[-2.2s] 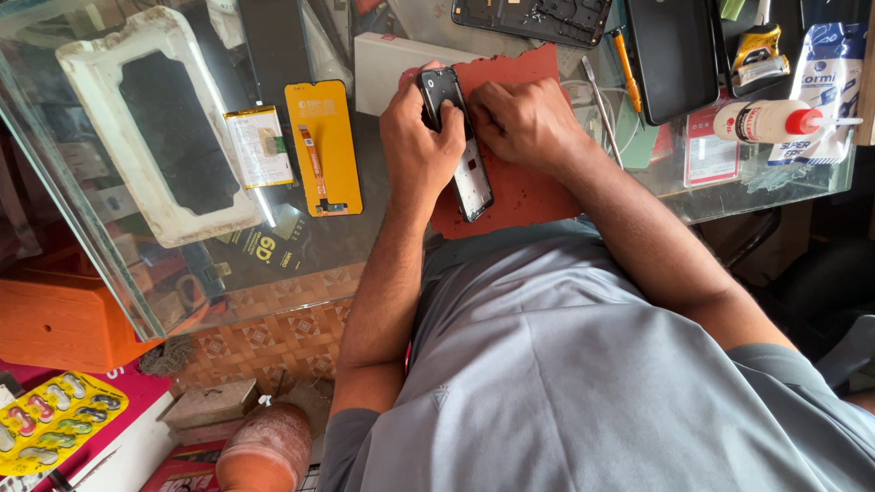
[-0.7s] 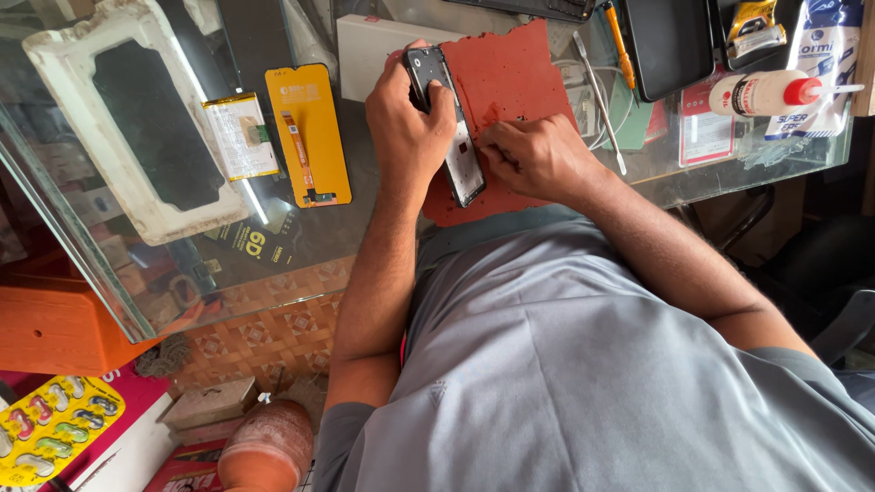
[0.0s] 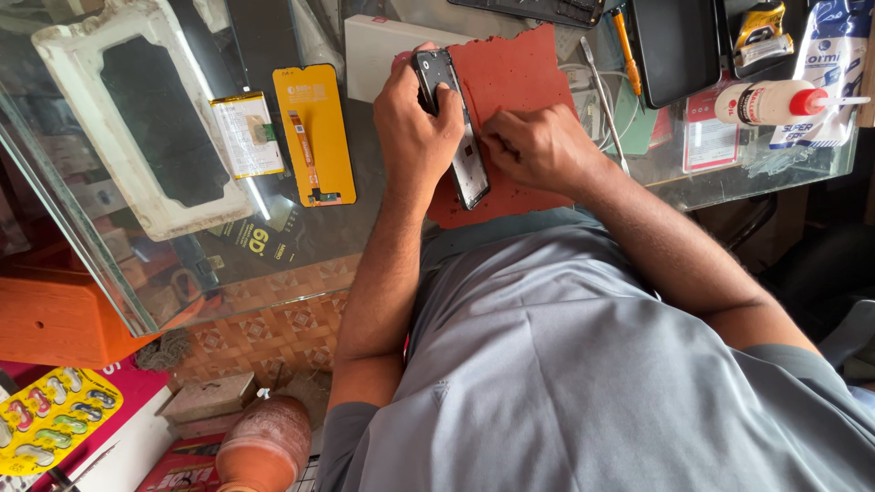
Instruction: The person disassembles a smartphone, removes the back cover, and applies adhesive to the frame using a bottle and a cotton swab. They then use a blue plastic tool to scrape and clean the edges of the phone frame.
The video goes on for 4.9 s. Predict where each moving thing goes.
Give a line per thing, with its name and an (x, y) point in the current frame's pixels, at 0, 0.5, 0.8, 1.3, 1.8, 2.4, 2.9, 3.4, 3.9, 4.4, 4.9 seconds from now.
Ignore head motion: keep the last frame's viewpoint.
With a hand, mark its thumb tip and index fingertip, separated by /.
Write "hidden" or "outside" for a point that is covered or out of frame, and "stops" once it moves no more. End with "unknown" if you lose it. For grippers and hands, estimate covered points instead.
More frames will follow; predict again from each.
black and silver phone frame: (453, 128) (453, 127) (452, 127) (454, 128) (455, 129) (454, 128) (453, 127) (435, 86) (457, 130) stops
small metal scraper blade: (481, 137) hidden hidden hidden hidden hidden (493, 177) (513, 128) hidden hidden hidden
left hand: (442, 85)/(435, 49) (442, 85)/(436, 53) (442, 85)/(437, 52) (444, 85)/(439, 53) (445, 86)/(438, 55) (442, 84)/(437, 50) (441, 81)/(429, 53) (416, 76)/(392, 57) (442, 128)/(391, 75) (447, 130)/(397, 73) (453, 132)/(407, 78)
right hand: (490, 141)/(493, 130) (470, 81)/(476, 72) (467, 72)/(475, 67) (465, 63)/(473, 56) (455, 61)/(464, 50) (479, 111)/(488, 104) (499, 183)/(506, 179) (524, 141)/(525, 130) (518, 95)/(524, 90) (509, 104)/(518, 97) (512, 110)/(521, 105)

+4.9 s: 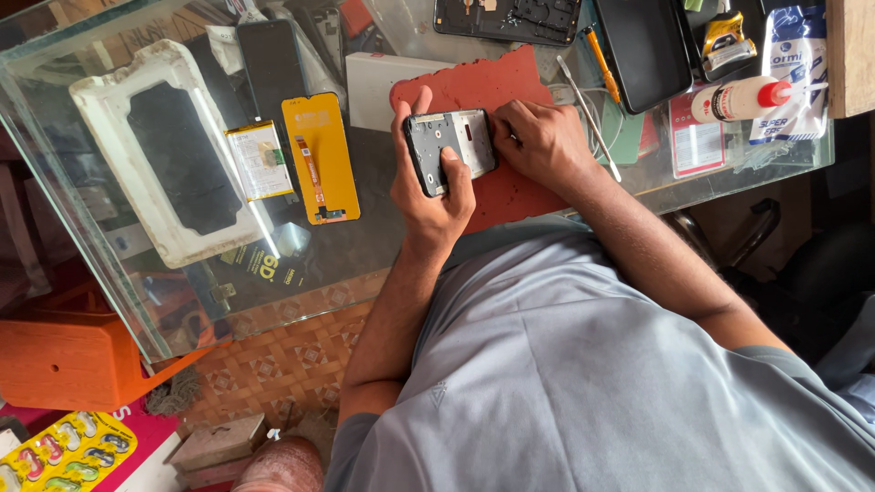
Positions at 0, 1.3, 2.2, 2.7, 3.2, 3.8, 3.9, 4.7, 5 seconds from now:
right hand: (498, 127)/(506, 122) (510, 155)/(517, 153) (508, 138)/(512, 137) (505, 126)/(507, 123) (502, 126)/(506, 124) stops

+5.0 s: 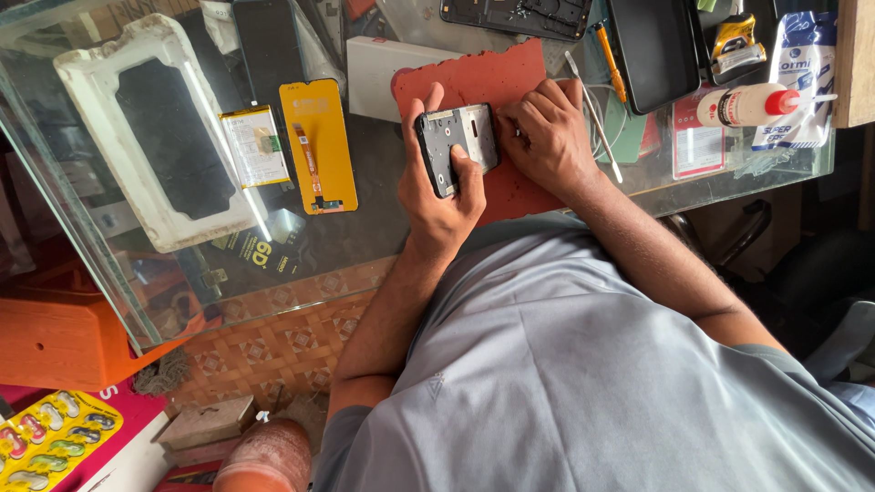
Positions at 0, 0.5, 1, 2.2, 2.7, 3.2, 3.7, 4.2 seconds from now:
small metal scraper blade: hidden hidden hidden hidden hidden hidden (506, 142) (503, 120)
right hand: (501, 118)/(506, 116) (501, 120)/(506, 118) (503, 120)/(508, 118) (505, 118)/(511, 116) (507, 123)/(509, 121) (510, 138)/(510, 135) (519, 153)/(515, 145) (513, 128)/(512, 119)

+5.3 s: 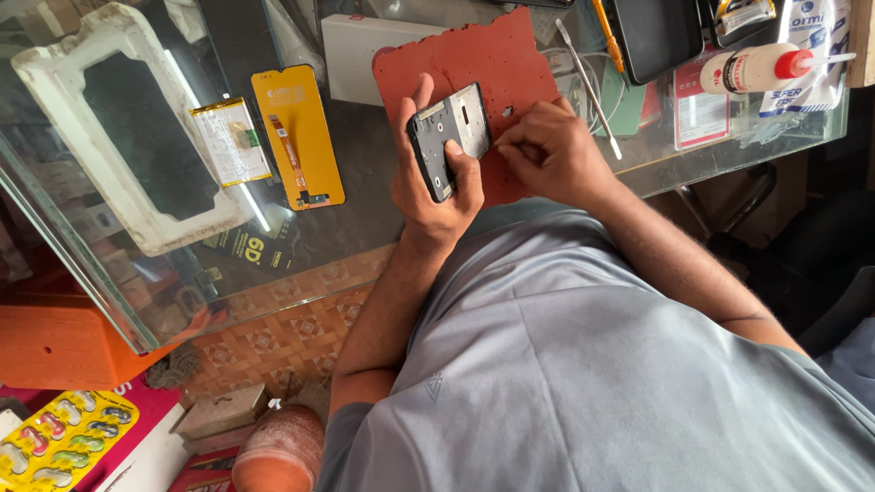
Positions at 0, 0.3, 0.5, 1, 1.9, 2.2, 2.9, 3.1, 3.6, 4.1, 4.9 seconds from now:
black and silver phone frame: (448, 138) (435, 124) (437, 133) (439, 132) (426, 127) (427, 126) (425, 124) (425, 121) (429, 128) (428, 127) (424, 141)
white squeeze bottle with red cap: (755, 70) (755, 70) (755, 70) (698, 79) (529, 131) (524, 129) (535, 133) (542, 135) (550, 125) (539, 122) (549, 178)
small metal scraper blade: (495, 148) (516, 123) (531, 105) stops
left hand: (444, 138)/(400, 100) (413, 106)/(387, 82) (420, 91)/(409, 79) (424, 85)/(414, 72) (411, 125)/(363, 88) (415, 126)/(368, 89) (410, 121)/(364, 87) (408, 121)/(361, 87) (417, 126)/(368, 89) (417, 128)/(368, 90) (414, 134)/(367, 109)
right hand: (509, 146)/(509, 139) (541, 119)/(535, 91) (671, 109)/(736, 82) (665, 90)/(732, 44) (518, 148)/(523, 92) (515, 145)/(519, 91) (527, 148)/(526, 100) (532, 150)/(532, 104) (523, 146)/(557, 97) (509, 147)/(547, 95) (539, 195)/(553, 157)

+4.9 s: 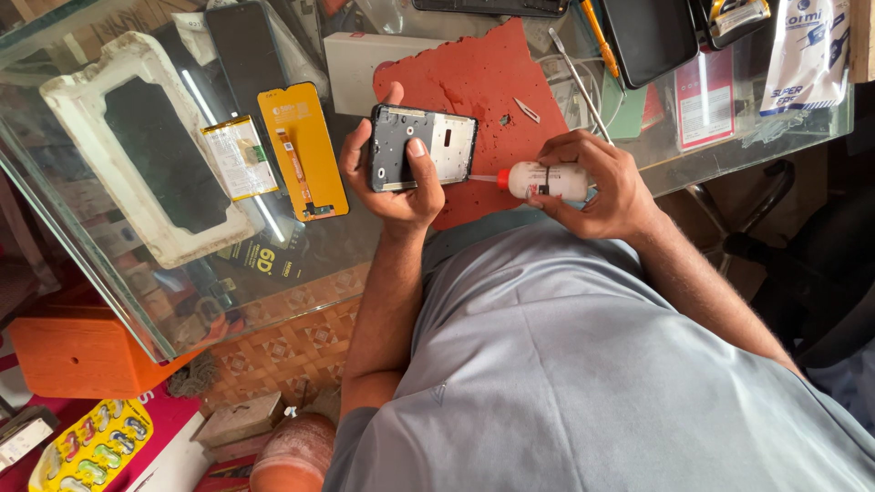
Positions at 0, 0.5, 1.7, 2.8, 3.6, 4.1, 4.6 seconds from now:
white squeeze bottle with red cap: (548, 180) (731, 56) (721, 68) stops
left hand: (413, 141)/(366, 119) (421, 151)/(366, 151) (415, 139)/(353, 124) (425, 144)/(364, 122) (427, 143)/(368, 124) (428, 146)/(377, 137) (425, 142)/(361, 122)
right hand: (539, 197)/(552, 159) (712, 88)/(794, 46) (538, 121)/(544, 108) (488, 108)/(492, 97) (485, 118)/(488, 114) (494, 158)/(495, 152) (485, 113)/(490, 107)

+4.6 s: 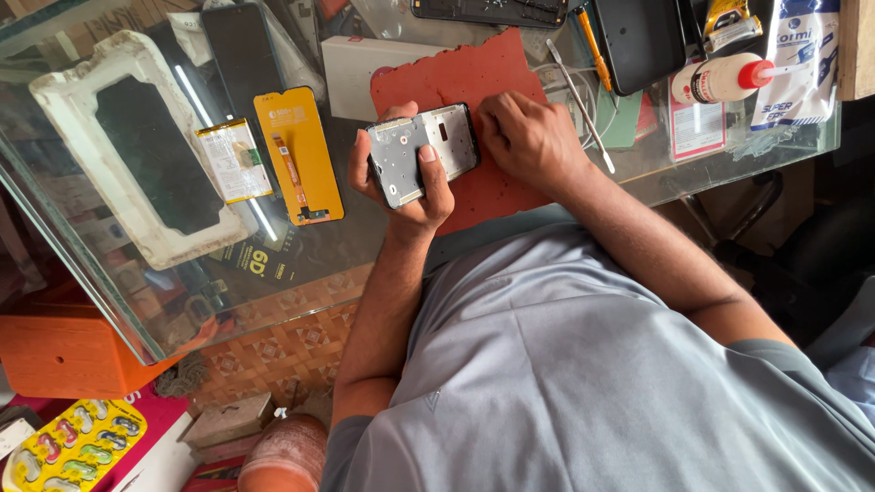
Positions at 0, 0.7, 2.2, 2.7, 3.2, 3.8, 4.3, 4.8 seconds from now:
black and silver phone frame: (422, 153) (411, 101) (460, 114) (454, 131) (417, 147) (420, 145) (418, 144) (416, 139)
left hand: (427, 146)/(363, 127) (408, 160)/(368, 165) (460, 152)/(442, 154) (469, 156)/(447, 154) (452, 150)/(442, 144) (452, 148)/(440, 129) stops
right hand: (486, 118)/(491, 112) (528, 74)/(534, 77) (524, 78)/(526, 80) (524, 80)/(527, 80) (493, 137)/(498, 134) (486, 137)/(489, 130) stops

